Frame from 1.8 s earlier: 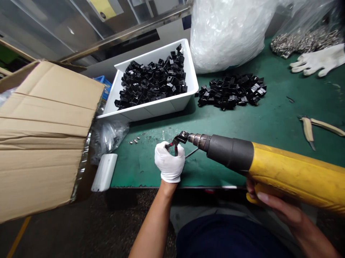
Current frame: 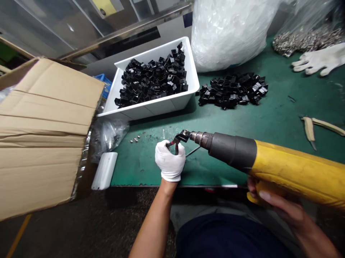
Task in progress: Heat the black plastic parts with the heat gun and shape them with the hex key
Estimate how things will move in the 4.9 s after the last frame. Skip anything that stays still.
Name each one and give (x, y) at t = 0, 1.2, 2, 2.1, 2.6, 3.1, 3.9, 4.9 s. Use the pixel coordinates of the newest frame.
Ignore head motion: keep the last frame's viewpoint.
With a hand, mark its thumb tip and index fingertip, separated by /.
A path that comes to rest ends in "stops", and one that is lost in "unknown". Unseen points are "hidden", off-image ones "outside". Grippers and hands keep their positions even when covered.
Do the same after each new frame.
yellow heat gun: (272, 166) (273, 159) (274, 160) (274, 160) (276, 158) stops
red and black pliers: (176, 142) (176, 156) (184, 156) (184, 156) stops
black plastic part: (185, 135) (171, 143) (179, 143) (180, 144) (182, 144) stops
left hand: (177, 145)/(169, 142) (169, 156)/(190, 159) (177, 156)/(196, 168) (177, 156)/(196, 168) (178, 157)/(197, 169) stops
right hand: (262, 190)/(254, 186) (269, 189)/(254, 184) (270, 188)/(256, 181) (271, 190)/(256, 183) stops

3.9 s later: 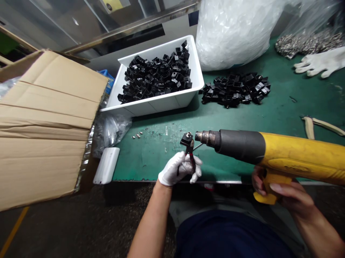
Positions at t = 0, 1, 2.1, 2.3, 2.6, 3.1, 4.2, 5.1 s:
left hand: (183, 152)/(201, 164) (184, 152)/(201, 163) (186, 152)/(202, 163) (186, 152)/(202, 162) (187, 154)/(202, 157) (188, 153)/(194, 149) (187, 153)/(193, 154) (187, 153)/(192, 153)

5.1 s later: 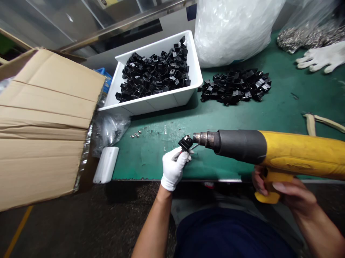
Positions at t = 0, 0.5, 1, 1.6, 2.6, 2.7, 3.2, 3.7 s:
red and black pliers: (185, 150) (185, 151) (185, 151) (183, 153) (177, 152) (177, 152) (177, 152) (182, 158)
black plastic part: (186, 143) (186, 142) (186, 143) (190, 145) (185, 146) (185, 146) (186, 146) (179, 149)
left hand: (186, 152)/(191, 152) (186, 152)/(191, 153) (186, 152)/(191, 152) (189, 153)/(189, 152) (182, 152)/(175, 150) (182, 152)/(175, 150) (182, 151)/(176, 149) (186, 161)/(194, 158)

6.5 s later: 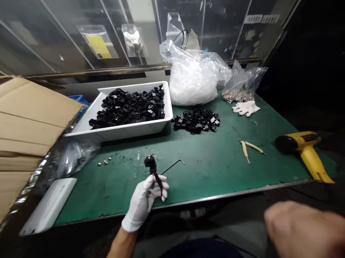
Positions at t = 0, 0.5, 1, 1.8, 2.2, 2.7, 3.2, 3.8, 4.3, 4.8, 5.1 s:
red and black pliers: (156, 176) (171, 191) (186, 195) (207, 184) (218, 180) (212, 182) (209, 184) (208, 193) (205, 198) (209, 210) (211, 220)
black plastic part: (150, 162) (167, 173) (185, 176) (218, 167) (209, 168) (200, 178) (195, 182) (187, 183) (191, 187) (198, 193) (202, 198)
metal hex key: (172, 166) (172, 166) (172, 166) (172, 166) (178, 160) (174, 182) (173, 189) (167, 190) (172, 193) (168, 200) (171, 203)
left hand: (154, 177)/(166, 180) (165, 188)/(187, 202) (172, 191)/(202, 213) (193, 186)/(188, 175) (169, 168)/(173, 168) (177, 189)/(182, 182) (179, 195)/(186, 193) (177, 196)/(184, 195) (179, 200)/(184, 194) (181, 210)/(187, 219) (183, 213)/(186, 230)

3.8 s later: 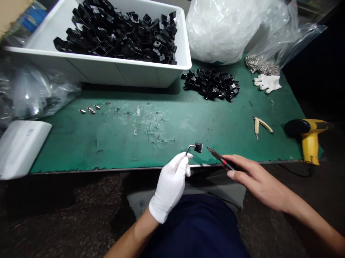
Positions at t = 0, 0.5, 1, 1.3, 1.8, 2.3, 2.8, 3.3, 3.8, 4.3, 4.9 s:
red and black pliers: (222, 160) (220, 163) (217, 174) (218, 182) (217, 187) (214, 184) (210, 184) (209, 183) (209, 182) (214, 174) (214, 177)
black plastic part: (198, 148) (204, 152) (206, 159) (210, 163) (210, 167) (206, 164) (203, 163) (204, 161) (202, 161) (204, 158) (205, 162)
metal hex key: (188, 150) (193, 154) (196, 161) (201, 165) (207, 167) (206, 166) (202, 164) stops
left hand: (188, 159)/(192, 159) (189, 163)/(192, 158) (193, 172)/(199, 180) (197, 175)/(199, 190) (201, 180)/(201, 196) (197, 176)/(200, 192) (195, 175)/(198, 189) (195, 175)/(200, 189) (193, 173)/(198, 186) (196, 169)/(198, 179) (198, 171)/(201, 180)
right hand: (229, 170)/(220, 158) (228, 172)/(216, 168) (215, 189)/(211, 185) (215, 198)/(210, 192) (214, 206)/(209, 200) (208, 202)/(204, 196) (205, 200)/(201, 194) (202, 197)/(203, 196) (203, 194)/(200, 190) (214, 186)/(209, 183) (216, 187)/(210, 175)

